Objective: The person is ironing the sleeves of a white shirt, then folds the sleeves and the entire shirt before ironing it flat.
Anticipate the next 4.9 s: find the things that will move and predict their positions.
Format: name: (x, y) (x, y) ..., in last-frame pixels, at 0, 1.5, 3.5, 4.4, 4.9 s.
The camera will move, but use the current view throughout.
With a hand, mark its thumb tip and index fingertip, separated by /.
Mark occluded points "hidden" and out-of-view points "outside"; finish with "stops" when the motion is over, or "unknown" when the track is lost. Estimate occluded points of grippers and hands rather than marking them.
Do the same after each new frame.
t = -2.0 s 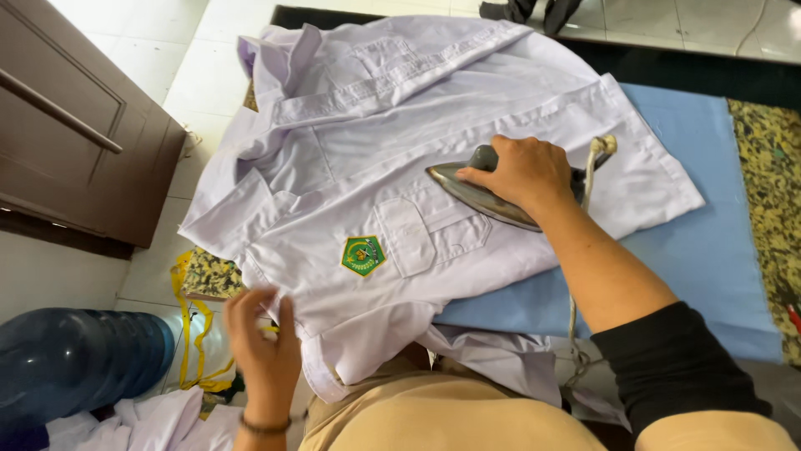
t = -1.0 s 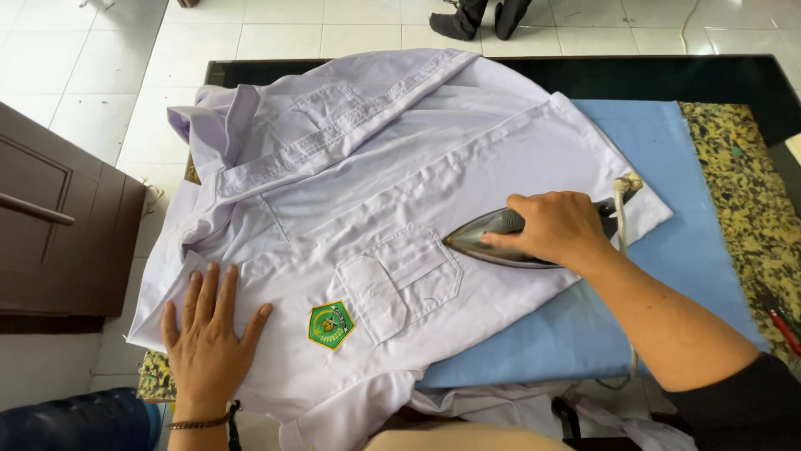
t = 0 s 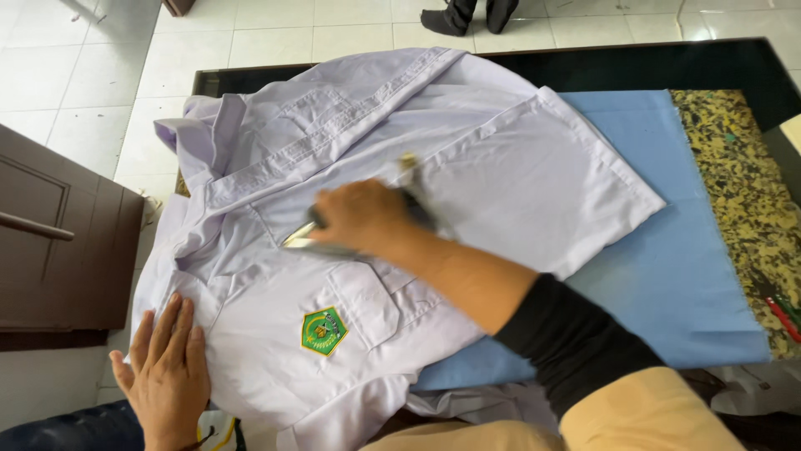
grey electric iron: (350, 233) (525, 295) (661, 153) hidden hidden
white shirt with green badge: (382, 219) (382, 219) (397, 223) (286, 339) outside
left hand: (197, 331)/(188, 302) (199, 331)/(191, 304) (209, 371)/(178, 351) outside outside
right hand: (315, 233)/(334, 211) (484, 316)/(520, 293) (626, 126)/(652, 100) (312, 386)/(279, 315) outside

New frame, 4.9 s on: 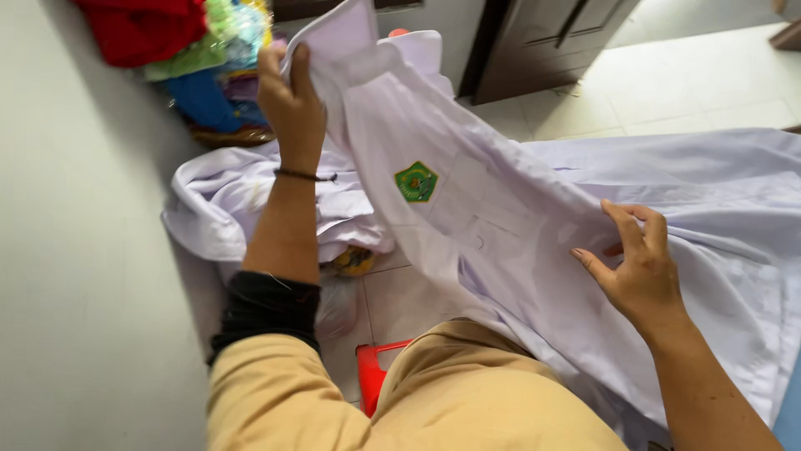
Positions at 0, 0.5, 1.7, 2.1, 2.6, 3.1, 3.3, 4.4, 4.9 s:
white shirt with green badge: (538, 225) (287, 135) (348, 166) hidden hidden hidden hidden hidden hidden
left hand: (299, 49)/(291, 51) outside (481, 142)/(483, 101) outside (797, 374)/outside outside outside outside outside
right hand: (578, 255)/(602, 208) (582, 244)/(583, 233) (775, 434)/(791, 426) outside outside outside outside outside outside

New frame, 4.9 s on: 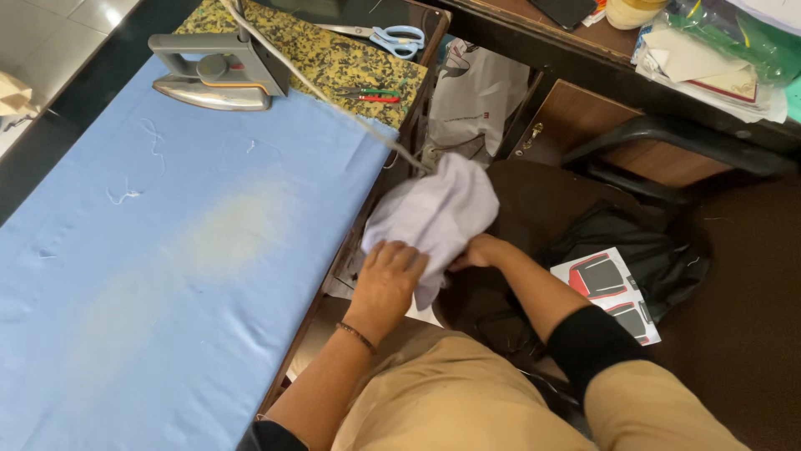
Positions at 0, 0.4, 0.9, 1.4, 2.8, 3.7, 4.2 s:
white shirt with shoulder straps: (432, 223) (423, 270) (411, 269) (449, 214) (422, 232) (98, 356) (194, 392)
left hand: (413, 275)/(425, 260) (419, 247)/(427, 239) (389, 241)/(397, 223) (379, 215)/(381, 218) (427, 196)/(428, 177) outside outside
right hand: (442, 266)/(452, 257) (491, 202)/(480, 197) (467, 245)/(478, 188) (507, 136)/(503, 140) (484, 185)/(485, 141) (356, 304)/(336, 267) (264, 240)/(276, 234)

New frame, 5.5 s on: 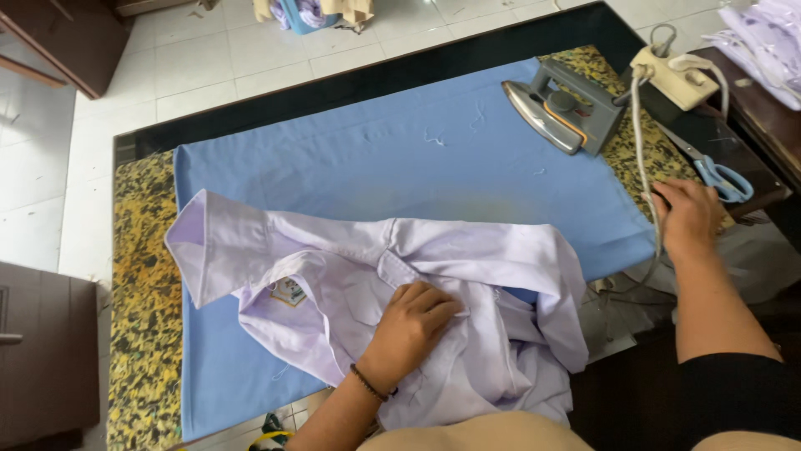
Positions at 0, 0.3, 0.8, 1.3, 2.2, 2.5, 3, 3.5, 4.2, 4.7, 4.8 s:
white shirt with shoulder straps: (413, 301) (408, 308) (401, 308) (400, 310) stops
red and green thread snips: (667, 200) (692, 210) (465, 272) (497, 251) (436, 280) (435, 280) (437, 281) (463, 269) (452, 286) (454, 289) (465, 280)
left hand: (454, 313)/(459, 307) (441, 291)/(440, 292) (434, 284)/(435, 281) (414, 275)/(415, 272) (412, 278)/(407, 270) stops
right hand: (655, 193)/(659, 183) (701, 190)/(705, 193) (440, 288)/(446, 271) (481, 242)/(476, 246) (436, 281)/(425, 270) (432, 279)/(422, 270) (436, 279)/(426, 273) (435, 263)/(429, 270) (435, 277)/(433, 280) (448, 274)/(445, 277) (456, 269)/(454, 271)

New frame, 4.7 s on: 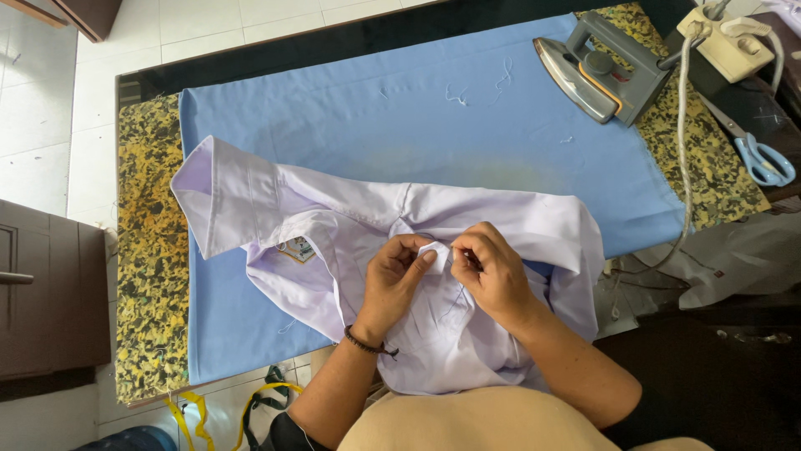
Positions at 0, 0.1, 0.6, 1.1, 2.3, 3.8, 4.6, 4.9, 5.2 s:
white shirt with shoulder straps: (411, 282) (411, 282) (410, 276) (427, 279) (394, 228) (400, 235) stops
red and green thread snips: (472, 259) (484, 251) (483, 263) hidden hidden (414, 235) (405, 262) (410, 262) (418, 262)
left hand: (431, 252)/(427, 243) (425, 250)/(421, 242) (428, 257)/(424, 247) (203, 221)/(181, 208) (215, 252)/(205, 267) (379, 283)/(373, 281) (385, 271)/(393, 267) (386, 270)/(392, 260) (391, 275)/(391, 259)
right hand: (463, 244)/(460, 247) (472, 239)/(470, 241) (469, 267)/(469, 265) unknown

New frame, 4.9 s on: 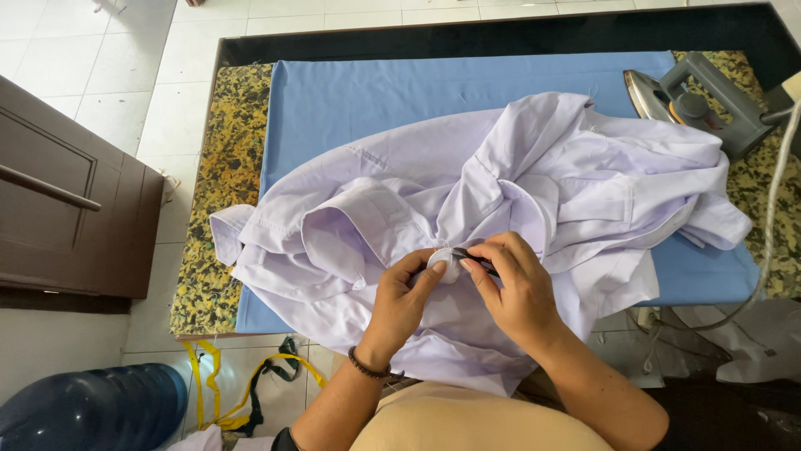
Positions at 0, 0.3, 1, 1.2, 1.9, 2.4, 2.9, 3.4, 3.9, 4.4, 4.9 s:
red and green thread snips: (473, 258) (479, 260) (483, 269) (485, 270) (481, 267) (478, 264) (475, 258) (497, 266) (481, 281) (488, 270) (495, 258)
left hand: (445, 261)/(451, 254) (448, 267)/(450, 252) (448, 272)/(455, 263) (447, 273)/(456, 266) (444, 268)/(441, 265) (442, 259)/(447, 258) (447, 259)/(453, 261) (466, 280)/(461, 268) (465, 278)/(461, 267) (467, 273)/(467, 261) (470, 265)/(464, 261)
right hand: (466, 257)/(472, 252) (470, 259)/(475, 254) (473, 267)/(478, 266) (475, 267)/(478, 268) (503, 237)/(487, 240) (464, 261)/(474, 251) (471, 256)/(476, 255) (464, 261)/(463, 255) (465, 257)/(466, 263) (485, 243)/(481, 255) (486, 260)/(491, 241)

